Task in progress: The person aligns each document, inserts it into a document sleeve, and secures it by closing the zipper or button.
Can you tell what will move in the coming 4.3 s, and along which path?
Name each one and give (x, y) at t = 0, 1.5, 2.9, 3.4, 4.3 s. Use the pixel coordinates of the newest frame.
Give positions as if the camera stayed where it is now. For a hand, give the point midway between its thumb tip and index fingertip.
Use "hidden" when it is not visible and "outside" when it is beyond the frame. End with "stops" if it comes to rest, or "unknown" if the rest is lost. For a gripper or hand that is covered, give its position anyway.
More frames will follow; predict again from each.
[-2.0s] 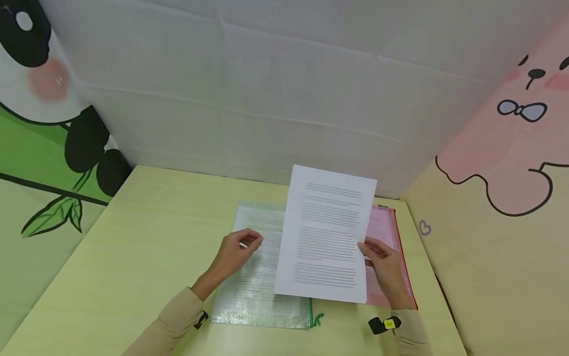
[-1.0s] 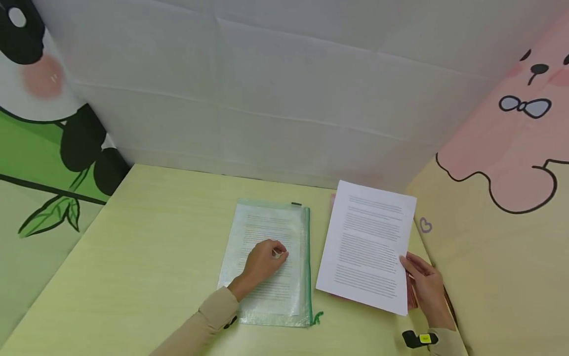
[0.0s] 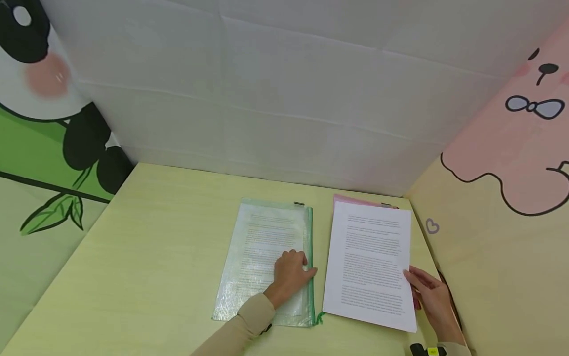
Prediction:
white printed paper stack: (370, 263) (358, 253) (350, 259) (346, 263) (342, 259)
left hand: (302, 267) (293, 260) stops
right hand: (396, 268) (385, 259) (379, 260) (373, 262) (369, 260)

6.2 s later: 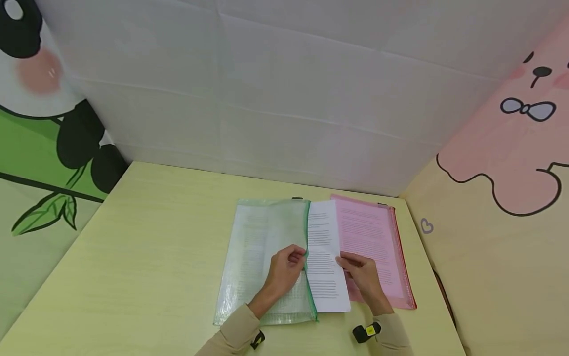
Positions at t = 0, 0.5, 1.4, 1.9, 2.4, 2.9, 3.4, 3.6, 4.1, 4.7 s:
white printed paper stack: (302, 257) (290, 254) (277, 256) (274, 258) (273, 260) stops
right hand: (330, 256) (318, 253) (304, 254) (301, 254) (299, 255) (299, 256) (310, 270) (314, 283) (316, 299) (310, 297)

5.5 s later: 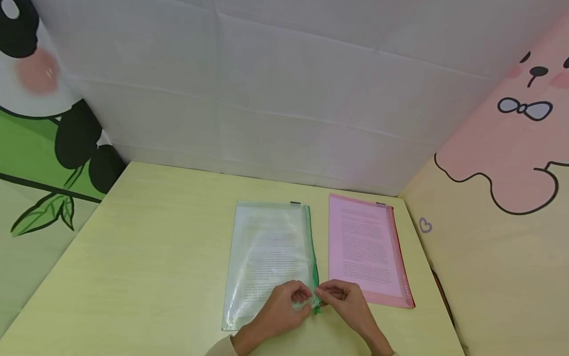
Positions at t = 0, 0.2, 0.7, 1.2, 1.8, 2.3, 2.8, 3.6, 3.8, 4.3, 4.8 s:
left hand: (303, 300) (304, 304) (305, 304) (301, 301) (301, 299) (301, 298) (298, 299) (293, 299) (293, 299) (292, 303) (290, 307)
right hand: (309, 290) (308, 289) (306, 297) (312, 303) (313, 297) (314, 287) (313, 274) (311, 258) (311, 254) (311, 243) (312, 231)

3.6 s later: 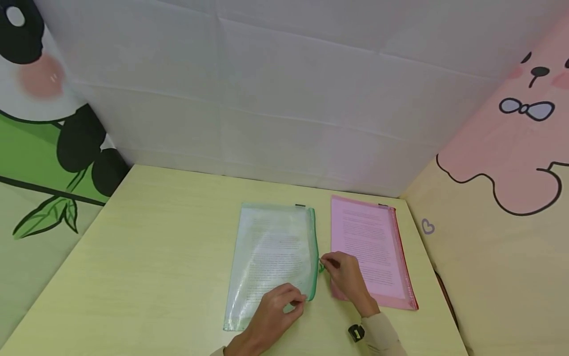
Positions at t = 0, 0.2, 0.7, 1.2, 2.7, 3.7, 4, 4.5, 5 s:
left hand: (297, 301) (296, 301) (295, 305) (294, 309) (295, 320) (292, 310) (294, 312) (293, 318) (243, 268)
right hand: (314, 260) (314, 256) (314, 244) (315, 233) (317, 213) (316, 230) (311, 244) stops

